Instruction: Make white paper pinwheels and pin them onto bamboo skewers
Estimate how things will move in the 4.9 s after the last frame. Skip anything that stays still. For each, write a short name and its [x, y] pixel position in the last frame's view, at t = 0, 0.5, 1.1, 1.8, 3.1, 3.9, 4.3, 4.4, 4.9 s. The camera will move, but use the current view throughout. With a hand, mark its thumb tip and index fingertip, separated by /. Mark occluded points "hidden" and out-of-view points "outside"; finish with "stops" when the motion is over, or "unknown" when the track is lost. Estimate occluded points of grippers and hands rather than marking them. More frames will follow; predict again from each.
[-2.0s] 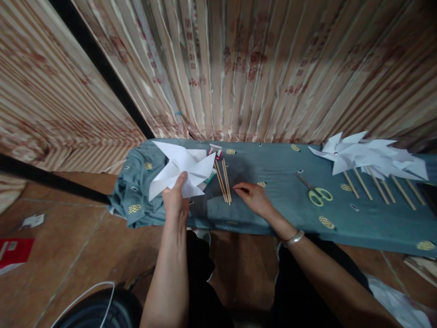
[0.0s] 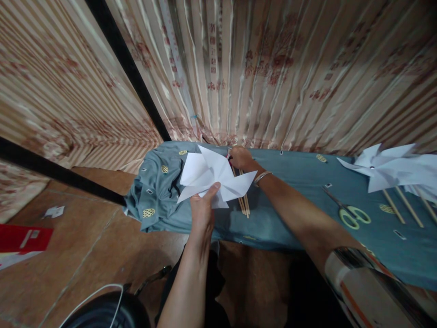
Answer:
white paper pinwheel: [217, 179] [219, 178] [219, 179] [219, 179] [219, 179] [218, 179] [225, 179] [229, 180] [266, 181]
small metal thumbtack: hidden hidden hidden hidden hidden hidden [260, 185] [268, 193] [291, 211]
left hand: [221, 182]/[209, 173] [223, 182]/[213, 174] [222, 182]/[212, 175] [222, 182]/[212, 175] [222, 182]/[212, 173] [221, 182]/[212, 175] [228, 183]/[217, 174] [233, 183]/[222, 174] [271, 183]/[258, 174]
right hand: [233, 158]/[231, 157] [232, 158]/[231, 156] [233, 159]/[231, 157] [226, 160]/[227, 153] [226, 160]/[228, 153] [234, 156]/[231, 154] [265, 182]/[263, 185] [272, 195]/[272, 197] [294, 213]/[289, 214]

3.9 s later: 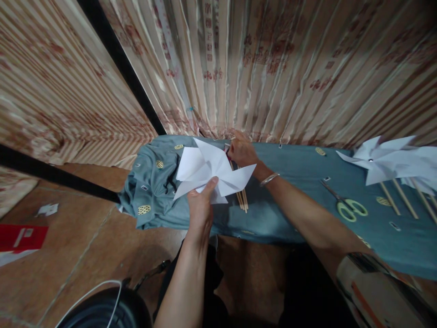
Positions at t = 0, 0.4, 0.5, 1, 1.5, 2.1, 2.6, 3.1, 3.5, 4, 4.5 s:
white paper pinwheel: [215, 174] [222, 174] [226, 175] [265, 176] [278, 179] [275, 179] [275, 179] [275, 178] [277, 179] [280, 182] [281, 183]
small metal thumbtack: hidden [258, 180] [266, 188] [288, 205] [287, 205] [288, 203] [289, 202] [290, 204] [293, 206] [294, 207] [296, 210]
left hand: [218, 177]/[208, 169] [225, 178]/[214, 168] [230, 178]/[218, 168] [269, 178]/[257, 168] [283, 182]/[273, 175] [280, 182]/[269, 175] [280, 181]/[270, 174] [280, 181]/[269, 173] [282, 183]/[271, 173] [285, 184]/[273, 176] [286, 186]/[275, 180]
right hand: [232, 150]/[228, 148] [263, 177]/[261, 180] [270, 189]/[270, 192] [292, 208]/[286, 208] [289, 207]/[282, 205] [290, 204]/[286, 204] [292, 205]/[287, 203] [293, 206]/[287, 205] [297, 209]/[290, 210] [298, 210]/[291, 211] [301, 212]/[294, 212]

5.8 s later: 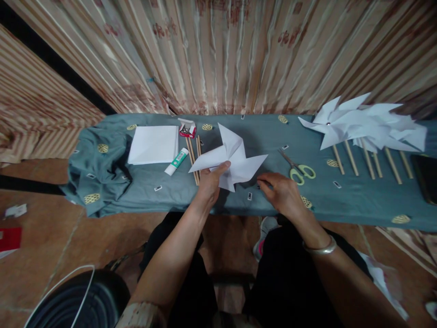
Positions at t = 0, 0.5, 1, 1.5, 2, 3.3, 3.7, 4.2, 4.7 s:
white paper pinwheel: [229, 160] [238, 168] [239, 168] [238, 169] [237, 170] [237, 171] [234, 166] [240, 166] [240, 166]
small metal thumbtack: [257, 180] hidden hidden hidden [245, 171] [243, 171] [245, 174] [247, 178] [244, 173]
left hand: [232, 162]/[224, 155] [242, 171]/[234, 159] [245, 172]/[237, 159] [241, 168]/[237, 164] [241, 169]/[238, 168] [242, 171]/[238, 170] [236, 167]/[232, 163] [241, 169]/[237, 167] [241, 171]/[239, 168]
right hand: [260, 181]/[255, 182] [260, 170]/[262, 149] [253, 168]/[250, 161] [256, 166]/[249, 164] [248, 174]/[240, 172] [248, 176]/[239, 172] [259, 179]/[248, 169] [249, 181]/[245, 181] [247, 178]/[244, 175]

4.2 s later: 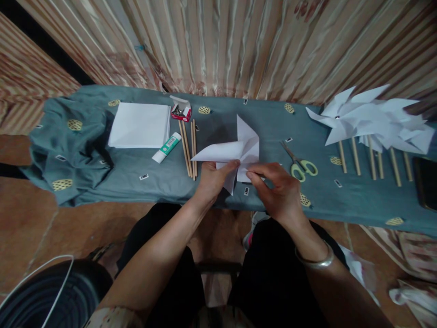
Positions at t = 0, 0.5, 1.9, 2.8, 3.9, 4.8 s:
white paper pinwheel: [239, 157] [239, 157] [240, 158] [248, 169] [247, 168] [243, 168]
left hand: [240, 161]/[235, 159] [240, 163]/[238, 159] [240, 163]/[237, 160] [248, 173]/[250, 169] [245, 171]/[247, 165] [251, 175]/[243, 166]
right hand: [248, 175]/[244, 174] [246, 171]/[242, 168] [244, 172]/[238, 169] [246, 172]/[254, 151] [243, 170]/[248, 154] [241, 172]/[244, 160]

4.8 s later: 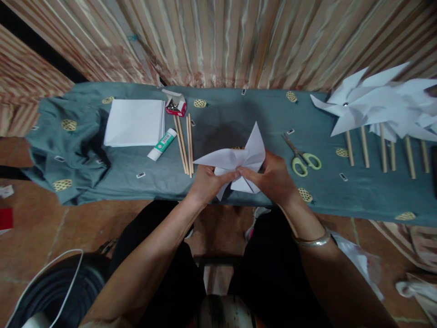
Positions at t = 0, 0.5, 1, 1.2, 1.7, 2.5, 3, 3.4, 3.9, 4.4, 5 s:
white paper pinwheel: [239, 164] [245, 168] [216, 142] [203, 135] [208, 139] [214, 136] [217, 134] [219, 136] [224, 141] [234, 145] [227, 149]
small metal thumbtack: hidden hidden [255, 178] [255, 178] [255, 178] [255, 169] [257, 160] [254, 164] [269, 164] [237, 161] [229, 158]
left hand: [247, 172]/[240, 162] [247, 176]/[243, 163] [219, 148]/[213, 145] [206, 141]/[201, 135] [210, 143]/[202, 131] [217, 139]/[207, 128] [221, 136]/[212, 131] [222, 139]/[216, 139] [225, 143]/[223, 142] [234, 152]/[234, 148] [230, 157]/[231, 151]
right hand: [238, 168]/[241, 156] [245, 173]/[245, 158] [284, 142]/[275, 142] [265, 165]/[261, 163] [258, 179]/[254, 180] [256, 169]/[253, 169] [259, 160]/[255, 159] [258, 167]/[253, 167] [273, 164]/[270, 165] [243, 162]/[240, 165] [232, 158]/[232, 160]

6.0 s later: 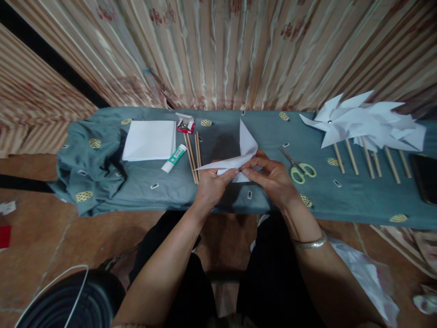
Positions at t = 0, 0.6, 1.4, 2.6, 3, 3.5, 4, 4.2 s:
white paper pinwheel: [240, 162] [239, 164] [236, 164] [240, 164] [247, 170] [244, 169] stops
right hand: [242, 170]/[243, 172] [241, 172]/[243, 174] [238, 171]/[240, 174] [245, 170]/[253, 147] [248, 180]/[245, 174] [243, 176]/[242, 171] stops

